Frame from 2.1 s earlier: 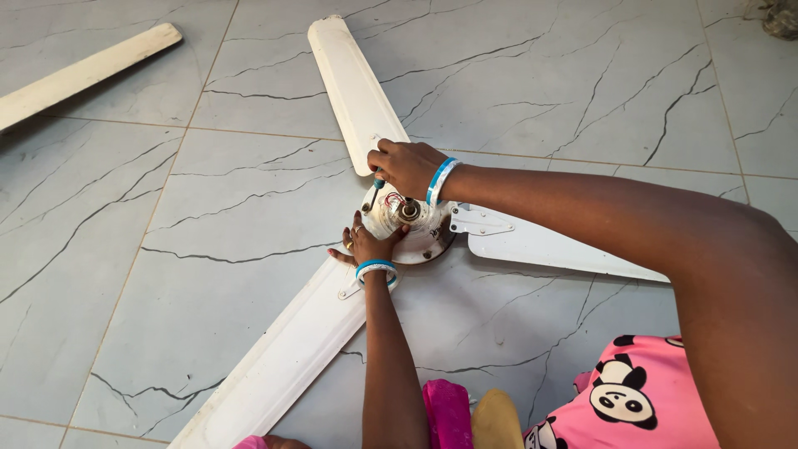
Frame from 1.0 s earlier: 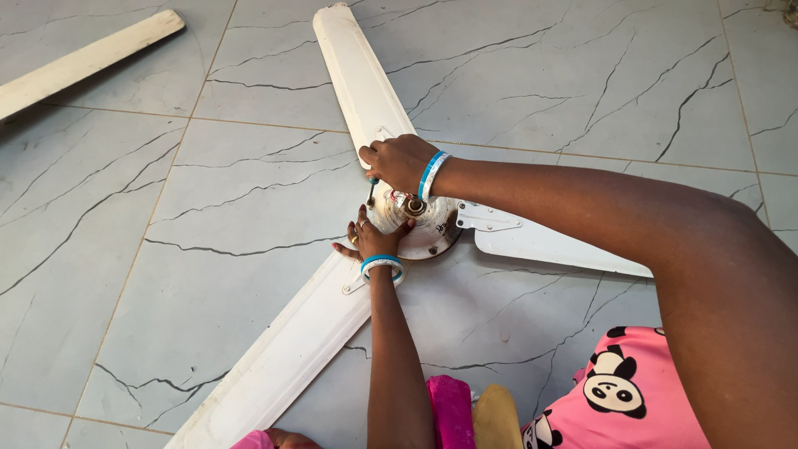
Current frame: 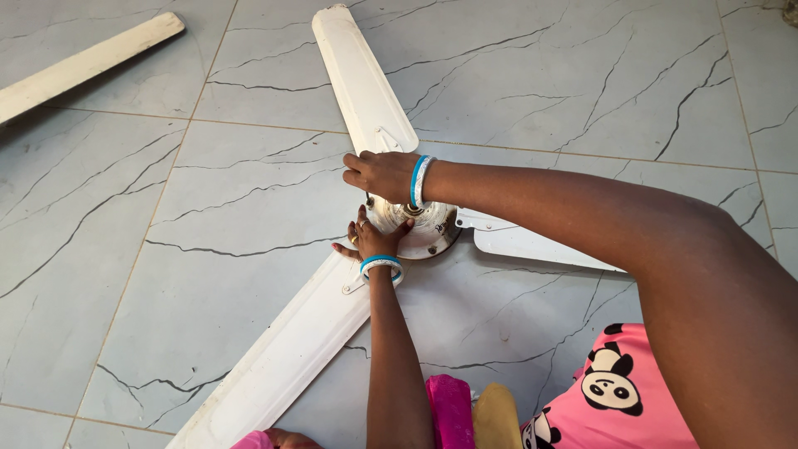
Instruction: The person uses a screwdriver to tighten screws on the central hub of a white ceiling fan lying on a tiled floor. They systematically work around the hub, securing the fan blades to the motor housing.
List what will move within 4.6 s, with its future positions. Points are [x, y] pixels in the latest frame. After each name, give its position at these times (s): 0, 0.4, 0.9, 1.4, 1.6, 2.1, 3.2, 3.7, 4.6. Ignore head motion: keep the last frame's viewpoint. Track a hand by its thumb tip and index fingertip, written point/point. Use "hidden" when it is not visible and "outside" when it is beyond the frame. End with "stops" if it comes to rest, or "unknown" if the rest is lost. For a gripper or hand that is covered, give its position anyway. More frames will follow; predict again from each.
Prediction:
teal-handled screwdriver: [368, 195] [370, 199] [376, 185] [387, 198] [386, 202] [388, 216] [440, 188] [453, 151] [444, 153]
left hand: [416, 224]/[361, 209] [416, 222]/[361, 209] [400, 214]/[361, 207] [346, 214]/[362, 205] [347, 214]/[364, 204] [347, 213]/[365, 203] [379, 209]/[363, 208] [388, 208]/[362, 210] [390, 208]/[363, 209]
right hand: [374, 183]/[356, 176] [379, 195]/[361, 184] [383, 190]/[377, 183] [385, 193]/[384, 187] [384, 199]/[382, 193] [384, 210]/[381, 209] [435, 183]/[440, 177] [453, 148]/[454, 146] [453, 147]/[447, 146]

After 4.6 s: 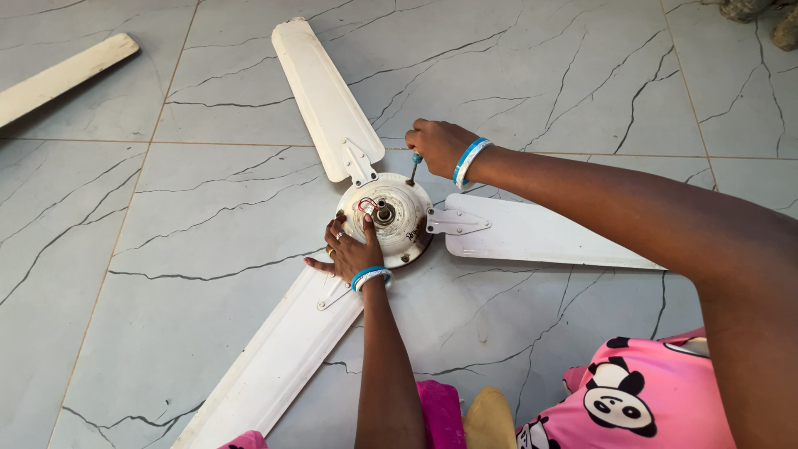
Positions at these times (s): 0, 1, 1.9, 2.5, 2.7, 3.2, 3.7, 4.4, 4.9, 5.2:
teal-handled screwdriver: [416, 158] [410, 163] [408, 182] hidden hidden hidden hidden [356, 175] [348, 187] [347, 190]
right hand: [425, 152]/[419, 151] [407, 156]/[404, 143] [398, 171]/[395, 152] [397, 175]/[407, 154] [405, 168]/[397, 152] [413, 169]/[396, 155] [412, 171]/[399, 159] [362, 165]/[355, 164] [352, 180]/[343, 181] [353, 183]/[342, 185]

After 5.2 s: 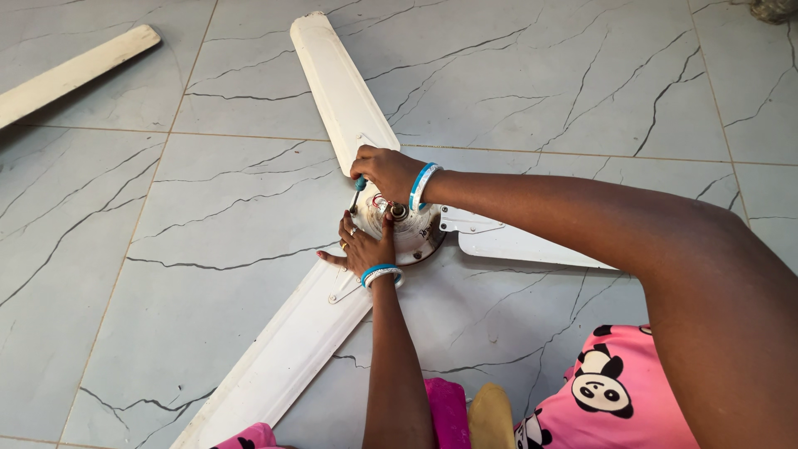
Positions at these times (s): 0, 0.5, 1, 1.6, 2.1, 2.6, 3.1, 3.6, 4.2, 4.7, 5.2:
teal-handled screwdriver: [360, 185] [356, 190] [354, 190] [391, 199] [423, 206] [415, 224] [416, 237] [416, 244] stops
right hand: [367, 177]/[355, 179] [356, 186]/[356, 176] [373, 187]/[352, 182] [393, 140]/[404, 136] [415, 187]/[431, 184] [406, 212]/[420, 203] [403, 230]/[408, 210] [427, 233]/[393, 213] [414, 239]/[389, 226] [413, 249]/[417, 223] [410, 255]/[409, 230]

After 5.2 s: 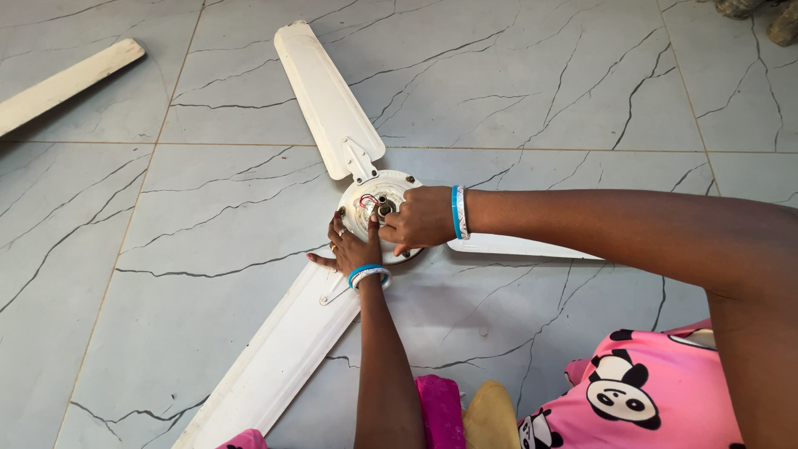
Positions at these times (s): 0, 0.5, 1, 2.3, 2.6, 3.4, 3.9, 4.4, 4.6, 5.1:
teal-handled screwdriver: [405, 248] [405, 242] [419, 150] [413, 152] [411, 154] [407, 158] [368, 162] [345, 185] [344, 186] [344, 192]
right hand: [398, 254]/[397, 228] [402, 241]/[382, 226] [418, 148]/[418, 141] [428, 145]/[410, 147] [427, 146]/[410, 146] [405, 150]/[408, 141] [363, 152]/[369, 144] [345, 177]/[345, 169] [343, 178]/[341, 169] [341, 189]/[353, 173]

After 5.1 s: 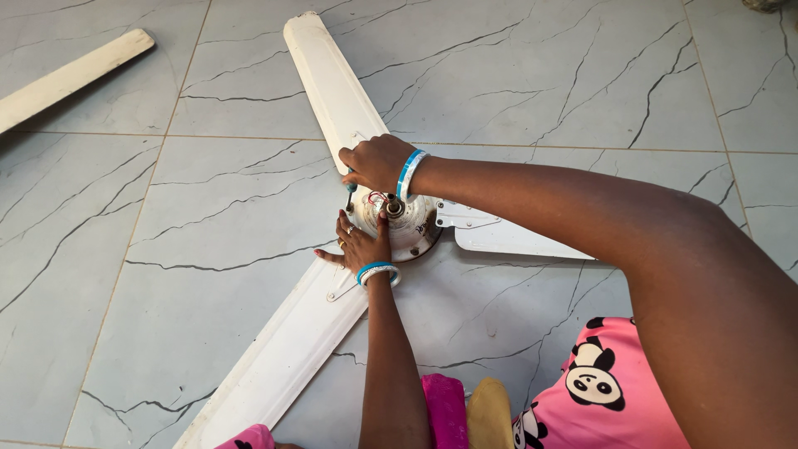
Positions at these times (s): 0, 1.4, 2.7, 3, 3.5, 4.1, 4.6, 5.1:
teal-handled screwdriver: [352, 187] [419, 206] [412, 224] [409, 228] [432, 198] [436, 197] [434, 191] [438, 203]
right hand: [348, 184]/[360, 168] [408, 183]/[421, 183] [403, 224]/[412, 197] [409, 229]/[393, 222] [422, 195]/[427, 187] [426, 193]/[432, 184] [439, 190]/[428, 187] [428, 197]/[431, 182]

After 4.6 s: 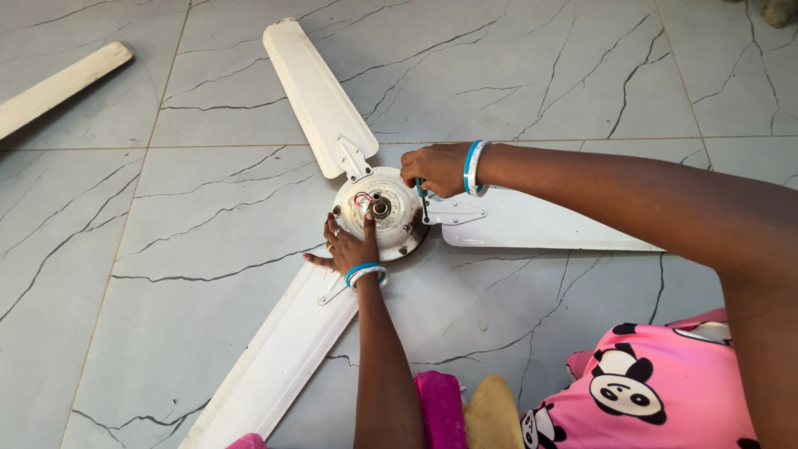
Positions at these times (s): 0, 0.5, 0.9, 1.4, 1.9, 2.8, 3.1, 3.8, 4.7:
teal-handled screwdriver: [420, 191] [425, 202] [422, 206] [426, 196] [429, 180] [424, 196] [425, 194] [425, 206] [424, 213]
right hand: [425, 190]/[414, 187] [415, 197]/[417, 181] [432, 195]/[418, 200] [425, 192]/[423, 185] [431, 175]/[430, 174] [428, 181]/[417, 181] [421, 186]/[417, 171] [407, 194]/[423, 181] [406, 201]/[421, 185]

